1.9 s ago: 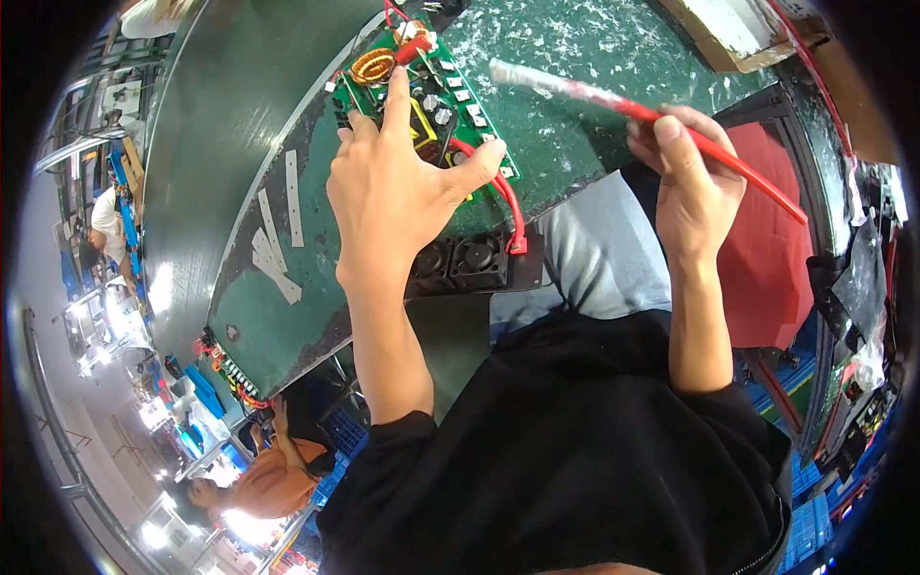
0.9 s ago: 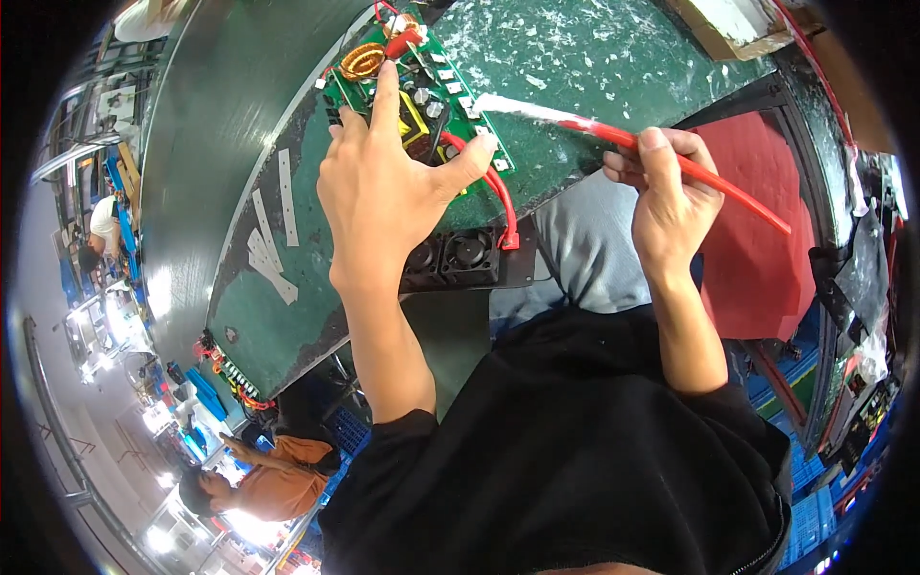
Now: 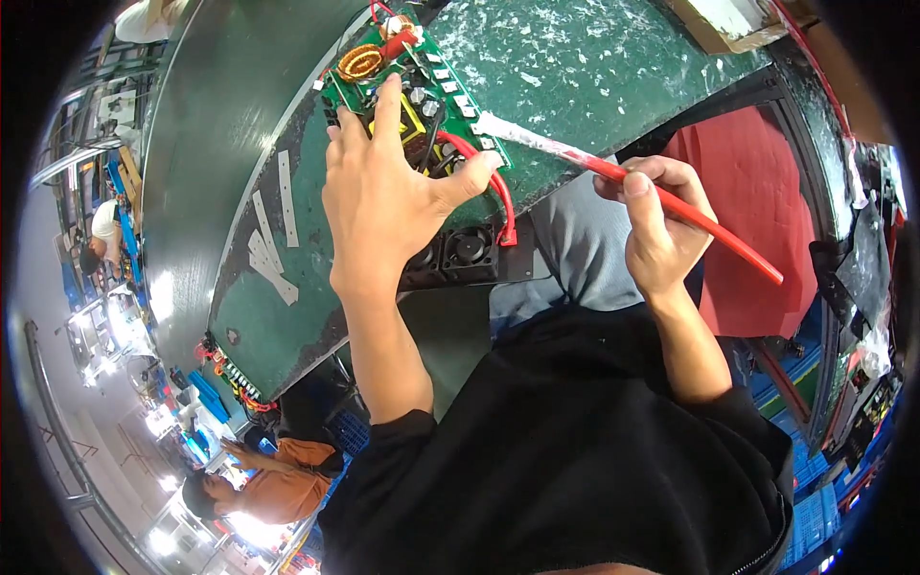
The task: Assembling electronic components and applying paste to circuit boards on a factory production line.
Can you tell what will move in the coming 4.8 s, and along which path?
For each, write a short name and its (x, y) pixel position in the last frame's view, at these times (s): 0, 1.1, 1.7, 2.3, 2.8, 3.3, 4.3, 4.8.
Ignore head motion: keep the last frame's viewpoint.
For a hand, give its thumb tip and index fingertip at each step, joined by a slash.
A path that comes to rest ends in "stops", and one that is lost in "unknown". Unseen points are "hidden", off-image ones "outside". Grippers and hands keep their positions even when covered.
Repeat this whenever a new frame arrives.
red-handled paste brush: (632, 181) (650, 190) (655, 198) (782, 127) (704, 16) (735, 33) stops
green circuit board with wired fan and socket panels: (413, 119) (414, 124) (409, 125) (413, 115) (387, 140) (410, 116) (450, 134) (381, 501)
left hand: (488, 161)/(394, 80) (494, 170)/(395, 85) (496, 173)/(391, 88) (483, 165)/(387, 84) (446, 240)/(406, 205) (497, 166)/(477, 159) (623, 10)/outside unknown
right hand: (641, 174)/(639, 167) (651, 188)/(650, 178) (655, 194)/(658, 187) (764, 109)/(767, 106) (681, 48)/(679, 19) (597, 121)/(600, 68) (138, 159)/(181, 128) outside

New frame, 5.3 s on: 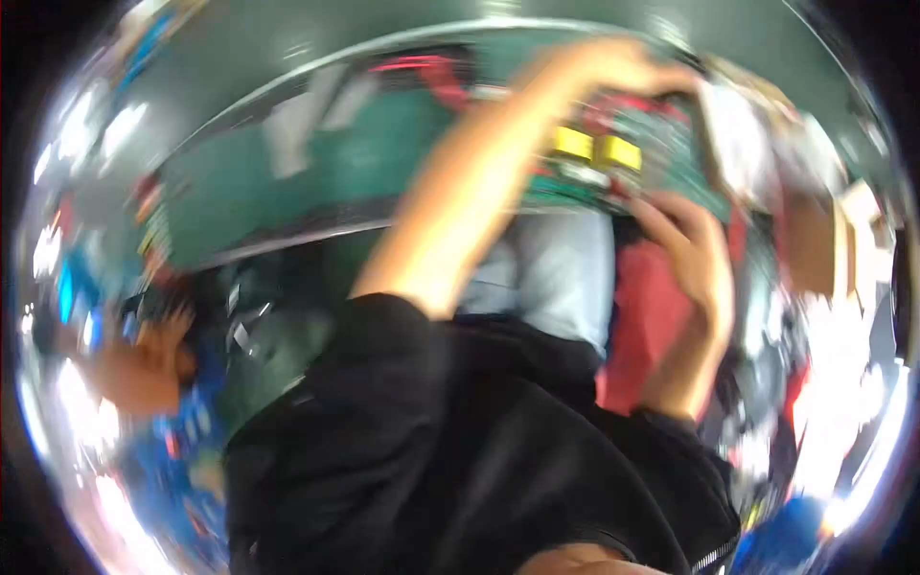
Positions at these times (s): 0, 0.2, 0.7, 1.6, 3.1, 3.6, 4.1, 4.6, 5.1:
green circuit board with wired fan and socket panels: (568, 147) (608, 162) stops
left hand: (707, 97)/(691, 102) (738, 115)/(732, 118) (714, 147)/(701, 131) (661, 245)/(658, 221) (641, 178)/(641, 174) (622, 145)/(620, 145) (634, 162)/(628, 161) (640, 197)/(636, 195) (657, 253)/(663, 238)
right hand: (656, 211)/(648, 215) (681, 226)/(663, 231) (698, 191)/(679, 186) (705, 200)/(686, 189) (680, 215)/(687, 206) (667, 213)/(675, 200) (669, 213)/(674, 198) (672, 232)/(679, 209) (685, 247)/(676, 235)

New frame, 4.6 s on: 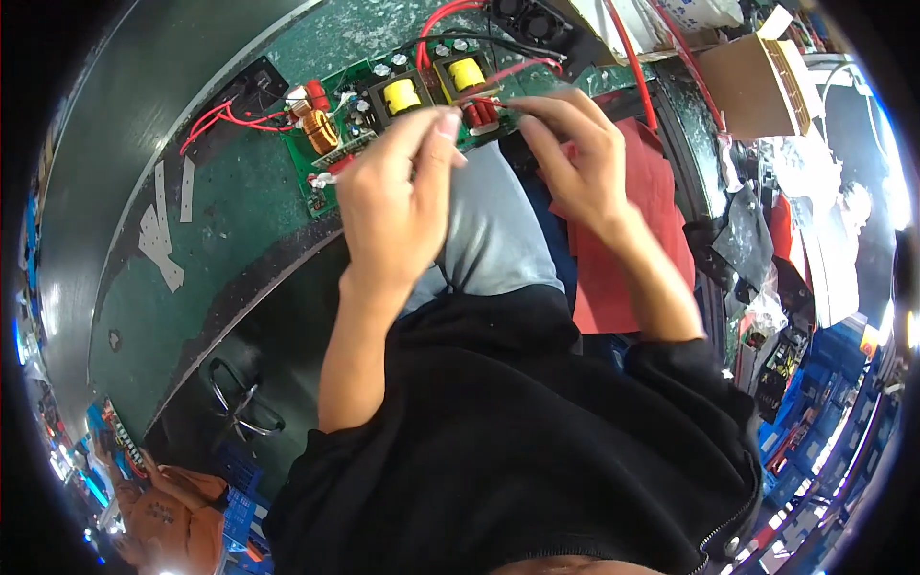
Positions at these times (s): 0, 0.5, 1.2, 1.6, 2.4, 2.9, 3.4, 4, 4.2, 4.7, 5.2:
green circuit board with wired fan and socket panels: (398, 115) (398, 115) (398, 115) (404, 116) (394, 118) (387, 124) (409, 111) (402, 111) (402, 111) (402, 111) (426, 105)
white glue tube: (727, 162) (727, 162) (727, 162) (727, 162) (727, 162) (727, 162) (746, 156) (725, 207) (631, 194) (655, 167) (594, 142)
left hand: (461, 123)/(459, 121) (525, 169)/(522, 148) (521, 144)/(516, 133) (490, 79)/(478, 73) (494, 75)/(478, 71) (487, 87)/(472, 84) (495, 88)/(478, 73) (633, 221)/(626, 191) (643, 204)/(634, 189) (568, 155)/(552, 119) (472, 85)/(450, 77)
right hand: (533, 129)/(524, 99) (557, 138)/(539, 130) (543, 142)/(545, 130) (516, 110)/(513, 92) (525, 105)/(519, 90) (532, 129)/(510, 108) (738, 157)/(747, 152) (728, 207)/(716, 195) (642, 216)/(642, 188) (669, 177)/(657, 161) (600, 143)/(590, 125)

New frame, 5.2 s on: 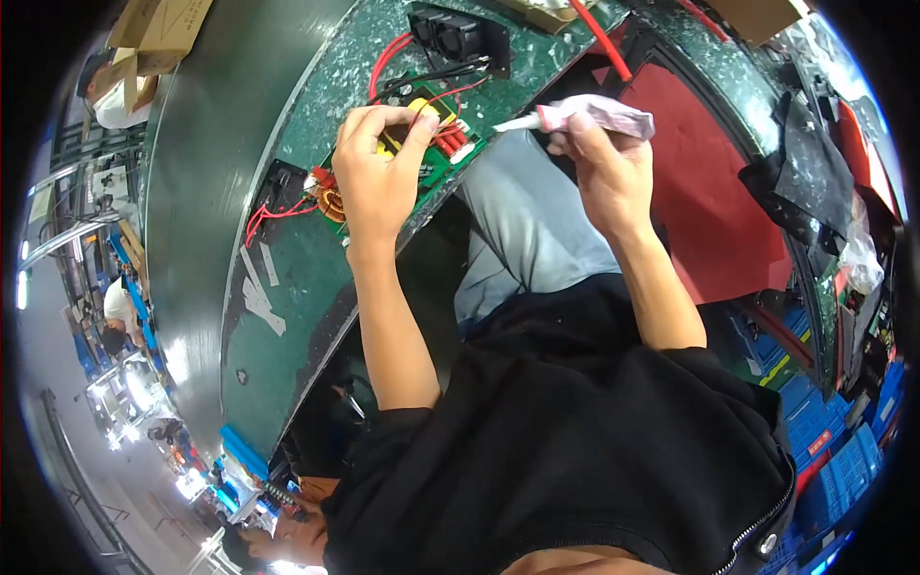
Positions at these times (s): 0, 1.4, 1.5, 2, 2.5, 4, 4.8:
green circuit board with wired fan and socket panels: (391, 161) (395, 158) (396, 158) (395, 158) (395, 160) (386, 166) (267, 291)
white glue tube: (582, 115) (550, 117) (550, 117) (548, 115) (551, 118) (750, 75) (761, 80)
left hand: (434, 117)/(416, 117) (434, 119)/(414, 125) (434, 119)/(414, 125) (433, 121)/(414, 126) (434, 123)/(415, 126) (318, 246)/(297, 255) (190, 318)/(172, 325)
right hand: (581, 116)/(568, 100) (533, 116)/(537, 101) (532, 115)/(537, 100) (530, 114)/(535, 96) (532, 115)/(540, 100) (703, 61)/(737, 43) (247, 163)/(277, 153)

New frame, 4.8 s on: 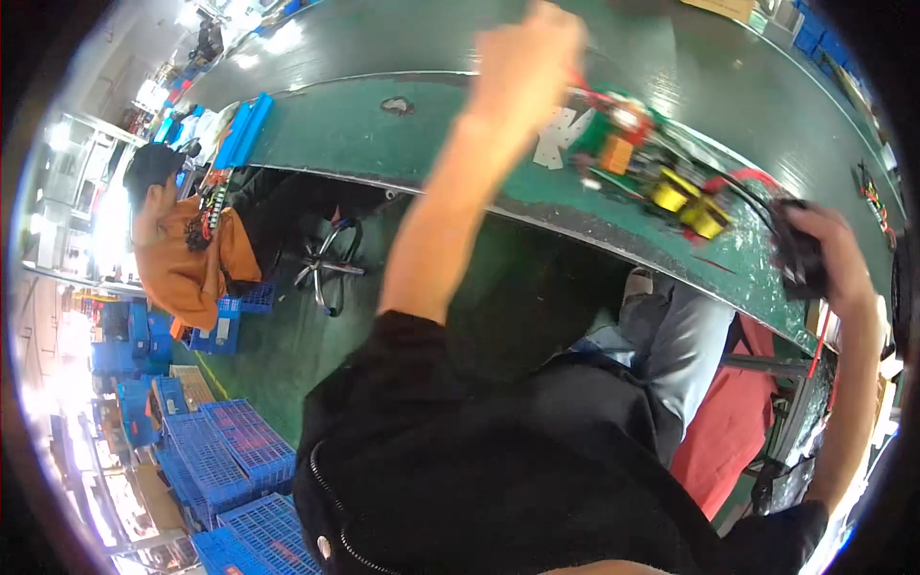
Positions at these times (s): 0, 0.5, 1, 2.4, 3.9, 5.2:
green circuit board with wired fan and socket panels: (657, 175) (422, 106) (401, 130) stops
green circuit board with wired fan and socket panels: (874, 201) (874, 201) (874, 201) (811, 172) (742, 242) (742, 236)
left hand: (591, 65)/(569, 36) (424, 49)/(430, 28) (592, 189)/(581, 176) (660, 200)/(652, 198) (694, 276)/(694, 210) (699, 279)/(691, 209)
right hand: (798, 215)/(782, 216) (381, 187)/(386, 186) (733, 168)/(733, 161) (802, 137)/(802, 140) (717, 283)/(719, 282) (725, 251)/(723, 260)

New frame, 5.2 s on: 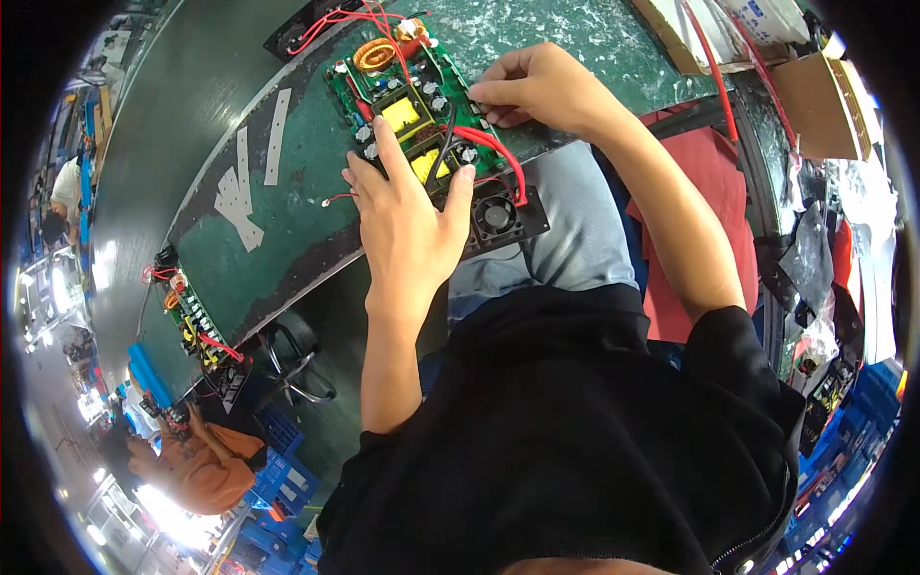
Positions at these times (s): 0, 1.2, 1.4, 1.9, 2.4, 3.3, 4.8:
red-handled paste brush: (713, 66) (713, 66) (713, 66) (713, 66) (713, 66) (713, 66) (667, 83)
right hand: (473, 97)/(487, 104) (453, 59)/(463, 63) (449, 57)/(463, 61) (463, 84)/(468, 65) (472, 104)/(461, 72) (619, 88)/(614, 89) (694, 96)/(691, 91)

